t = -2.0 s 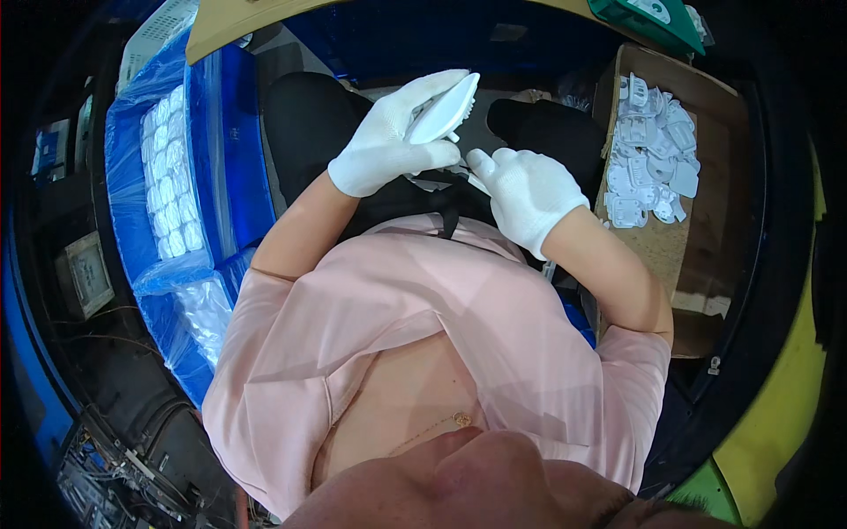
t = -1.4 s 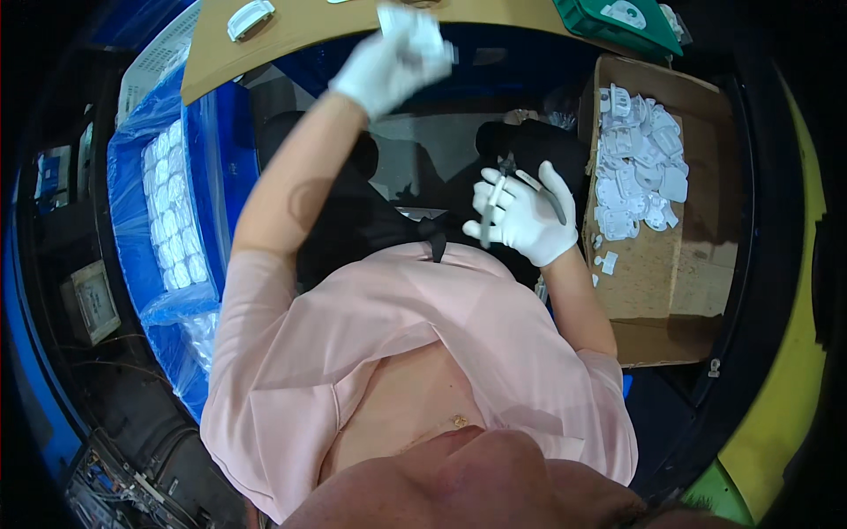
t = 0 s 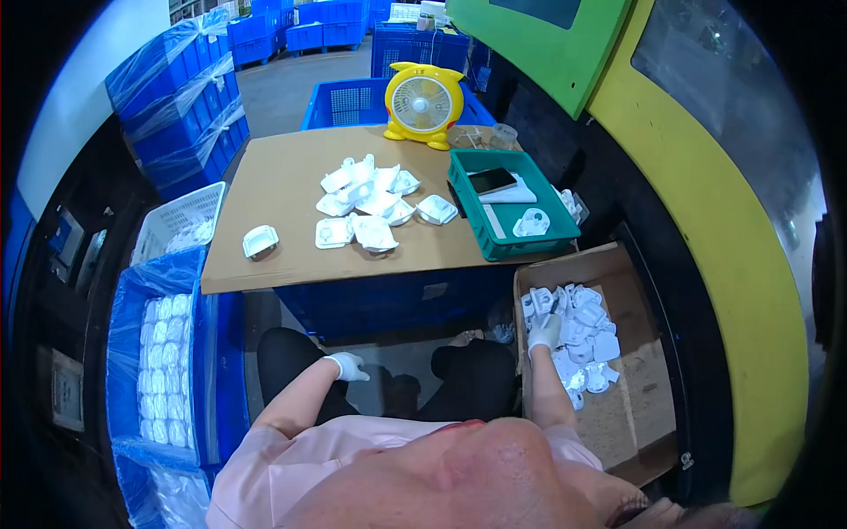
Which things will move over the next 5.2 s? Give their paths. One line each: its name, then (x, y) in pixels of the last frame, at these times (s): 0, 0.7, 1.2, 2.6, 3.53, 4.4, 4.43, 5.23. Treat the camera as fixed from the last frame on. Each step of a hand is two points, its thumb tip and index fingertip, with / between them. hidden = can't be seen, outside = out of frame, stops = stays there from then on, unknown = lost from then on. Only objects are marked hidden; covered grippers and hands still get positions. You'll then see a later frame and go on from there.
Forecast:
white-handled cutting pliers: (545, 321) (392, 397) (394, 413) (385, 419) (433, 372) (537, 351) stops
white molded plastic part: hidden (396, 359) (345, 360) (373, 375) (376, 284) (375, 233) (375, 233) hidden
left hand: (368, 380)/(359, 365) (383, 358)/(418, 368) (322, 362)/(364, 326) (367, 403)/(388, 354) (356, 260)/(384, 264) (380, 294)/(381, 262) (381, 290)/(380, 258) (351, 332)/(348, 327)
right hand: (540, 322)/(544, 318) (388, 408)/(389, 390) (409, 431)/(393, 397) (410, 430)/(399, 423) (431, 389)/(429, 370) (523, 359)/(530, 356) stops

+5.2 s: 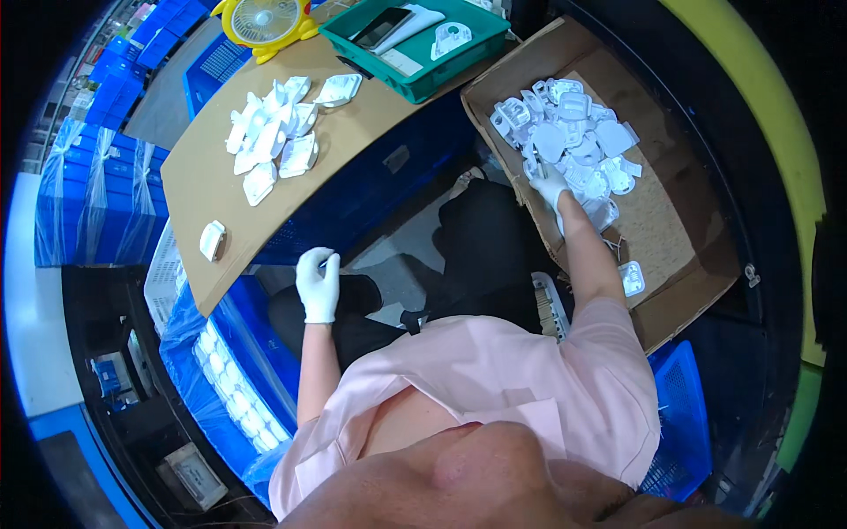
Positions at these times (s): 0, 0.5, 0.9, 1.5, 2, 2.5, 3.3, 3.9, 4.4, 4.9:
white-handled cutting pliers: (540, 165) (532, 169) (533, 167) (398, 265) (397, 253) (400, 306) (398, 321) (397, 322) (397, 319) (405, 293)
white molded plastic part: hidden (543, 193) (527, 185) (336, 296) (372, 306) (331, 305) (345, 303) (343, 305) (347, 304) (347, 288)
left hand: (334, 255)/(329, 253) (361, 265)/(357, 258) (387, 281)/(375, 257) (317, 341)/(322, 250) (387, 364)/(324, 257) (323, 341)/(302, 253) (345, 343)/(322, 258) (352, 342)/(325, 262) (355, 343)/(331, 263) (350, 319)/(333, 247)
right hand: (533, 183)/(536, 174) (523, 179)/(529, 177) (520, 187)/(520, 179) (399, 300)/(385, 273) (392, 287)/(391, 283) (429, 310)/(399, 290) (425, 318)/(409, 307) (423, 322)/(415, 310) (421, 312)/(415, 304) (425, 306)/(420, 294)

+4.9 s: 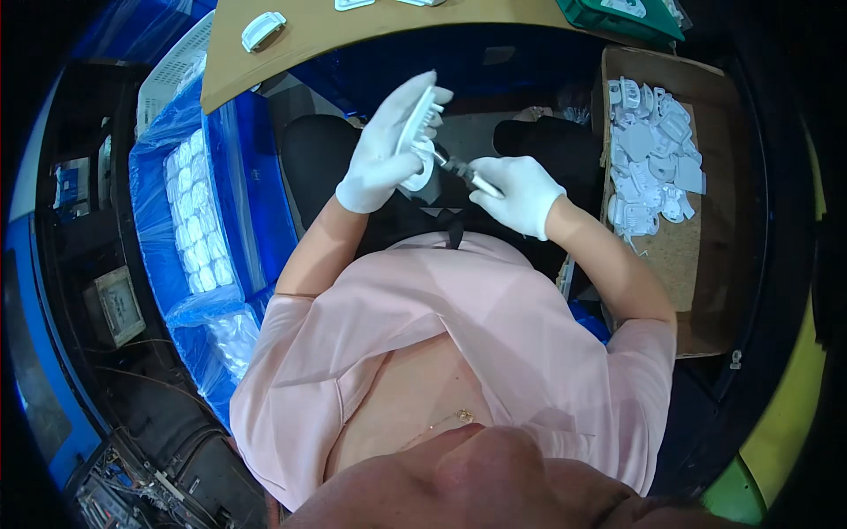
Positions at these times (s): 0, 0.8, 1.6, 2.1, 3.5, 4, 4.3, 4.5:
white-handled cutting pliers: (466, 173) (643, 173) (642, 154) hidden (460, 208) stops
white molded plastic part: (420, 132) outside outside hidden hidden hidden hidden hidden
left hand: (423, 164)/(435, 82) (405, 75)/(411, 70) (439, 127)/(446, 124) (448, 146)/(449, 138) (414, 187)/(441, 104) (443, 183)/(456, 117) (443, 175)/(455, 116) (442, 173)/(454, 115)
right hand: (482, 198)/(478, 183) (619, 179)/(626, 169) (625, 154)/(632, 150) (646, 145)/(653, 144) (489, 228)/(472, 194) (488, 222)/(474, 199) (490, 218)/(476, 202) (489, 214)/(475, 203)

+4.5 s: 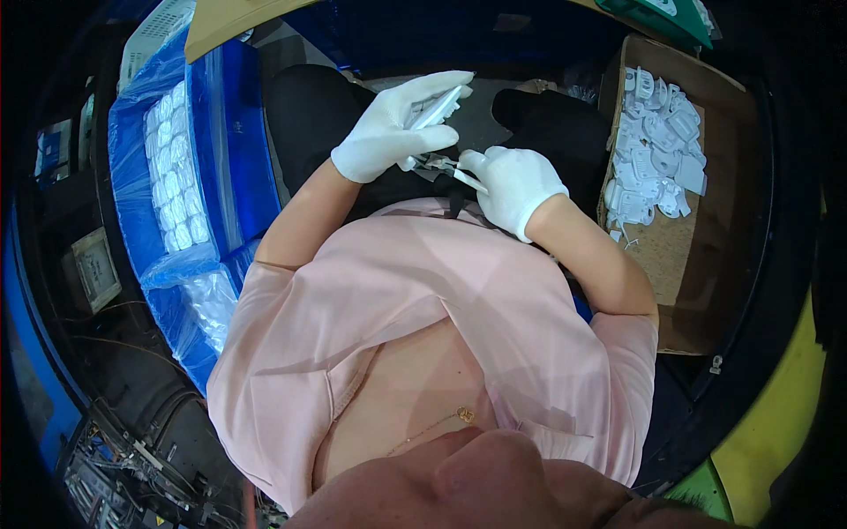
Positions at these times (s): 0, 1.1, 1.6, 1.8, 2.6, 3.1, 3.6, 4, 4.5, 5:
white-handled cutting pliers: (453, 171) (612, 190) (652, 156) (598, 103) (623, 153) (665, 171) (671, 153) (676, 138) (565, 75) (616, 68)
white molded plastic part: (434, 116) outside stops
white molded plastic part: hidden hidden (624, 140) (536, 109) outside outside outside outside stops
white molded plastic part: hidden hidden hidden hidden hidden hidden hidden hidden (537, 57) outside
left hand: (447, 134)/(465, 75) (402, 58)/(408, 54) (467, 105)/(466, 76) (492, 165)/(495, 65) outside outside outside outside (499, 59)/(506, 35) outside
right hand: (488, 183)/(474, 170) (607, 184)/(609, 196) (626, 157)/(632, 149) (568, 139)/(559, 112) (609, 145)/(609, 142) (647, 152)/(650, 159) (665, 116)/(663, 114) (657, 137)/(671, 137) (547, 108)/(563, 78) (605, 78)/(610, 71)

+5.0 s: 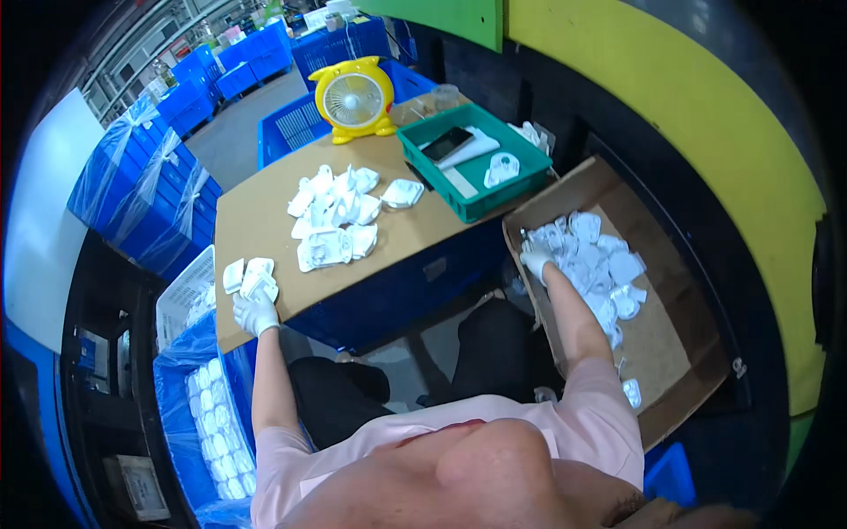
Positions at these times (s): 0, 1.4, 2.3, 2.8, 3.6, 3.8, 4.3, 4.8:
white-handled cutting pliers: (527, 242) (427, 356) (400, 405) (400, 405) (468, 365) (521, 335) (575, 330) (571, 327)
white molded plastic part: hidden (343, 387) (341, 390) (347, 385) (288, 314) (282, 288) (275, 291) (323, 252)
left hand: (259, 290)/(237, 292) (347, 381)/(359, 340) (352, 409)/(352, 347) (363, 404)/(359, 349) (263, 293)/(264, 281) (281, 280)/(246, 275) (297, 298)/(282, 284) (308, 257)/(296, 243)
right hand: (523, 258)/(526, 248) (429, 397)/(408, 356) (430, 407)/(408, 390) (426, 402)/(413, 393) (478, 379)/(473, 363) (521, 350)/(524, 332) (571, 334)/(572, 326) (565, 334)/(567, 329)

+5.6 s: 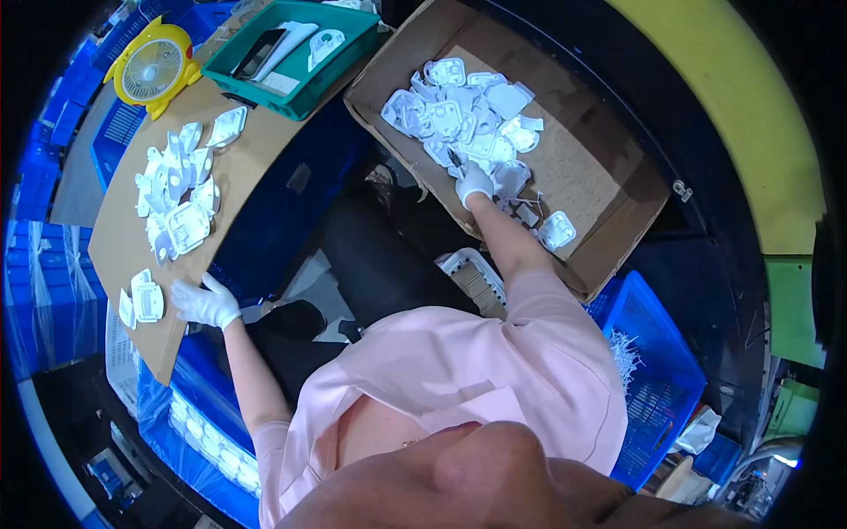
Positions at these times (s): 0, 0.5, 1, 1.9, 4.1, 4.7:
white-handled cutting pliers: (457, 163) (438, 153) (409, 186) (306, 319) (351, 252) (582, 224)
white molded plastic part: hidden hidden hidden (265, 292) (137, 252) (156, 260)
left hand: (203, 273)/(175, 280) (220, 280)/(188, 285) (226, 275)/(191, 279) (252, 301)/(267, 254) (134, 240)/(130, 247) (211, 231)/(170, 231)
right hand: (461, 178)/(466, 169) (455, 161)/(453, 155) (455, 153)/(453, 150) (313, 325)/(292, 316) (351, 278)/(346, 257) (559, 226)/(568, 228)

